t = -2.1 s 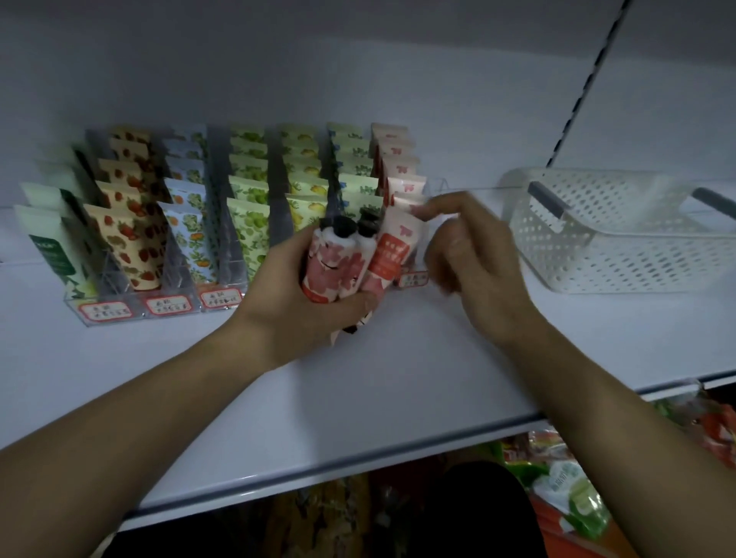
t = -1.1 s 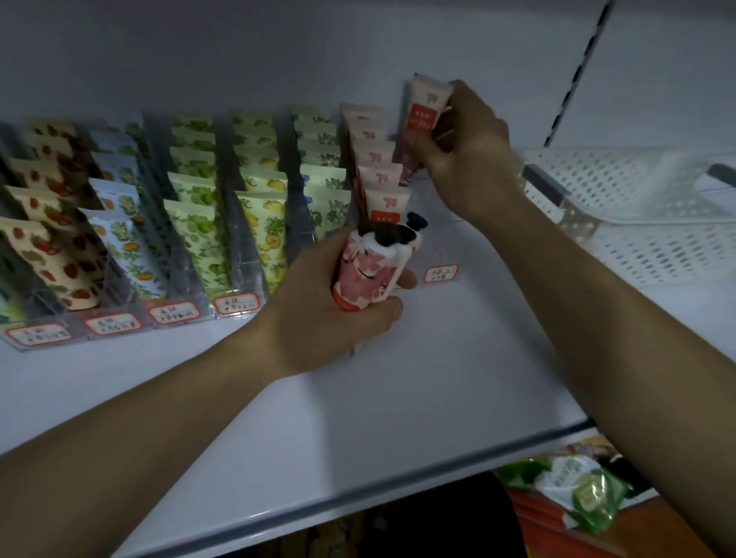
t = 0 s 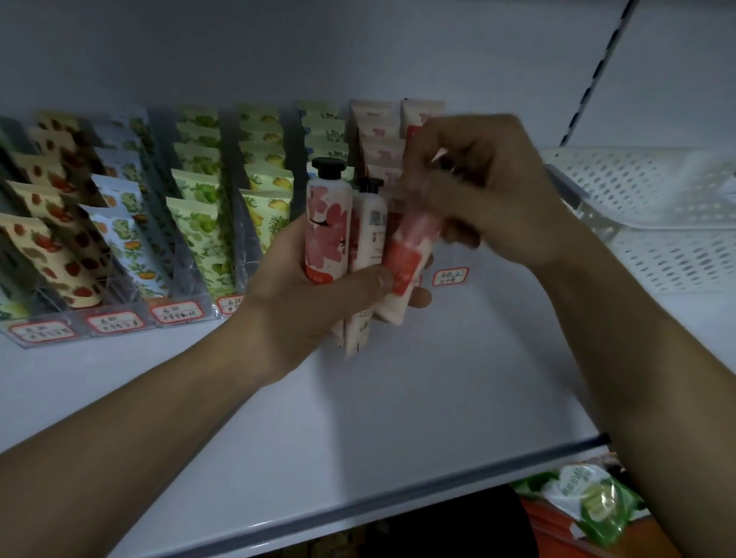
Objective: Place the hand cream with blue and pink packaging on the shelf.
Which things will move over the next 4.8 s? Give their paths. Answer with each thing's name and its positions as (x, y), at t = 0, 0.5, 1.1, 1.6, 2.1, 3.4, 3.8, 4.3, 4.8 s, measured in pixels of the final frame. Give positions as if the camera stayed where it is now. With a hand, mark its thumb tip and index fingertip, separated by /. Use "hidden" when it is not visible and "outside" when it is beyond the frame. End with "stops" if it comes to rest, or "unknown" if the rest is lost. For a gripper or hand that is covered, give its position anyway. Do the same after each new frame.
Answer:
pink hand cream tube: (412, 247) (487, 102) (442, 140) (426, 151) (432, 128) stops
pink hand cream tube: hidden hidden (389, 273) (387, 287) (385, 259) (457, 153) (440, 173) (436, 144) (436, 144)
pink hand cream tube: hidden hidden hidden (363, 270) (352, 251) (368, 272) (371, 274) (377, 285) (420, 204)
pink hand cream tube: (328, 244) (336, 264) (352, 278) (332, 276) (319, 255) (336, 271) (340, 272) (334, 270) (329, 256)
left hand: (392, 276)/(398, 227) (401, 301)/(387, 256) (399, 306)/(395, 268) (384, 310)/(405, 294) (385, 279)/(397, 253) (390, 284)/(384, 279) (392, 288)/(395, 279) (390, 294)/(406, 262) (387, 259)/(395, 258)
right hand: (399, 179)/(407, 189) (465, 117)/(481, 84) (430, 148)/(440, 142) (411, 169)/(423, 156) (419, 152)/(409, 159) (447, 139)/(453, 139) (421, 162)/(444, 159) (453, 117)/(485, 116) (439, 168)/(468, 162)

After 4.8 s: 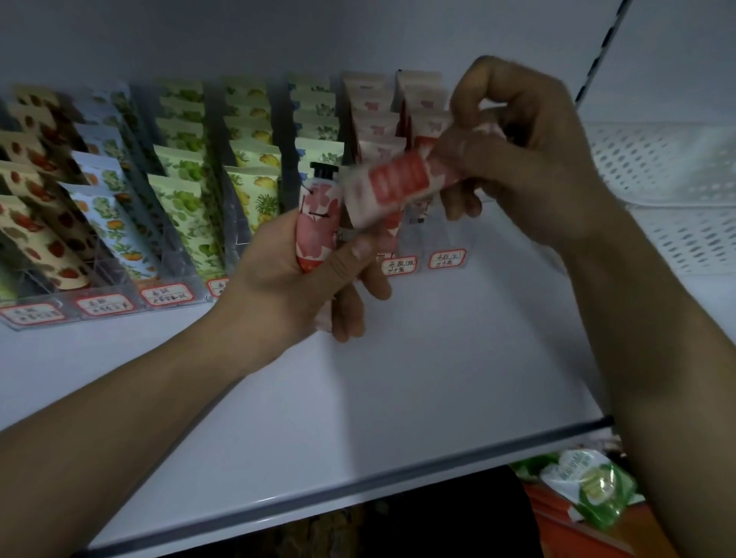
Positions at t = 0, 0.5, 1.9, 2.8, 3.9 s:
pink hand cream tube: (408, 178) (499, 116) (425, 155) stops
pink hand cream tube: (316, 235) (337, 252) (355, 247) (406, 192) (469, 160)
left hand: (377, 238)/(386, 238) (385, 262)/(385, 259) (368, 237)/(391, 242) (306, 175)/(385, 203) (359, 277)/(384, 282)
right hand: (431, 142)/(462, 134) (473, 145)/(455, 125) (439, 123)/(473, 93) (426, 190)/(410, 168) (455, 165)/(451, 141)

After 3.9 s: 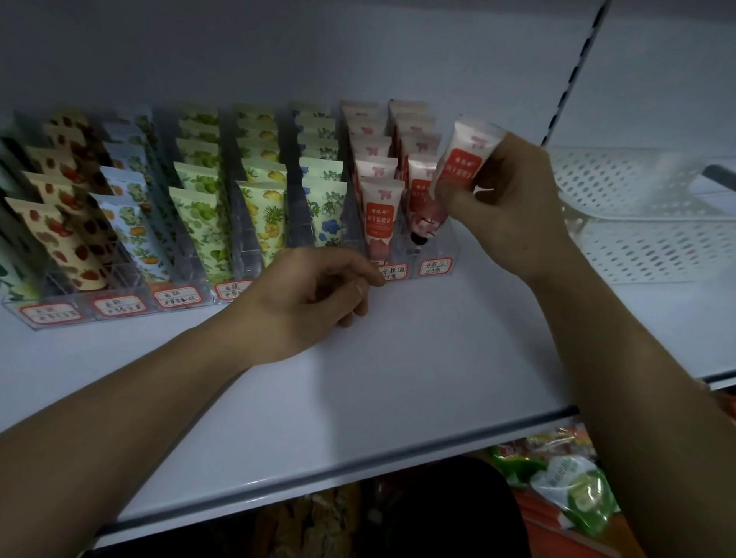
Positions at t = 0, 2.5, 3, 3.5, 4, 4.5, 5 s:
pink hand cream tube: (454, 178) (438, 211) stops

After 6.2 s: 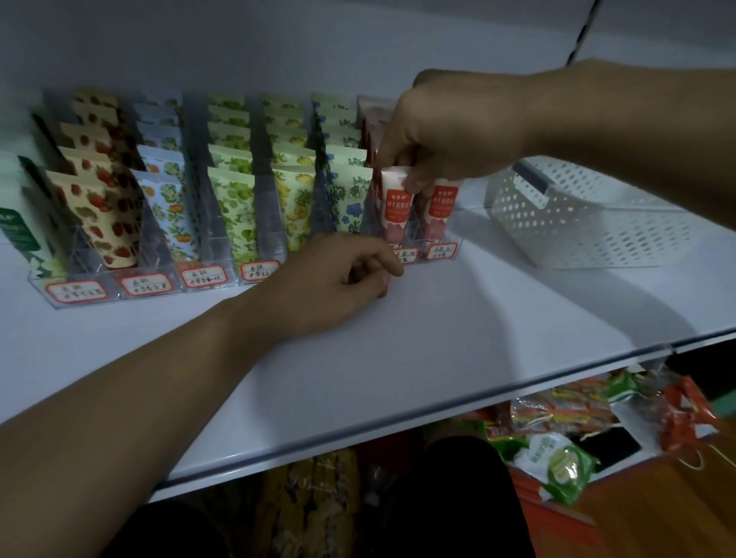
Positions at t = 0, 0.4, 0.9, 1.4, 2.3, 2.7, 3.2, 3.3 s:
right hand: (410, 197)/(395, 195) (391, 163)/(384, 155) (392, 131)/(389, 125) unknown

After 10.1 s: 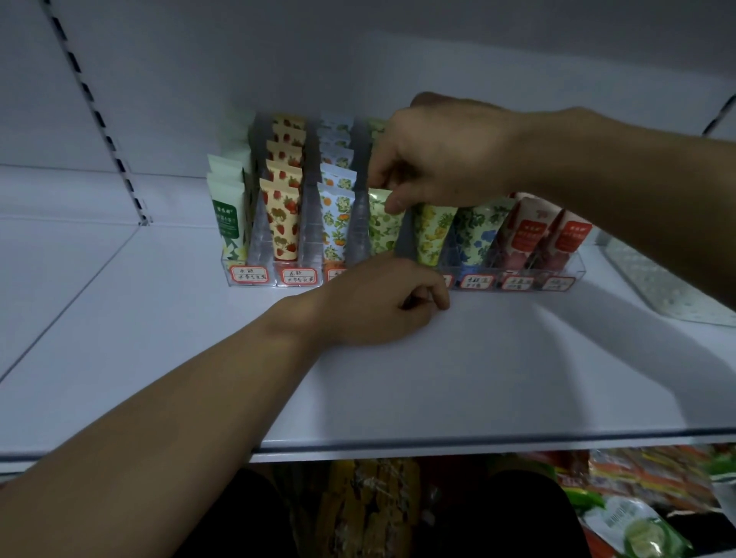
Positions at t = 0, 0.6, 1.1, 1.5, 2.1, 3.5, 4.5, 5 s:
left hand: (430, 299)/(444, 303) (430, 299)/(446, 305) (431, 299)/(446, 305) (430, 299)/(446, 303) (298, 185)/(303, 207) (263, 225)/(241, 170) (265, 226)/(244, 173) (262, 218)/(248, 173)
right hand: (381, 207)/(385, 198) (388, 135)/(387, 132) (393, 132)/(393, 128) (397, 114)/(394, 107) (333, 188)/(346, 194) (345, 123)/(349, 124) (266, 199)/(278, 200) (273, 157)/(282, 166)

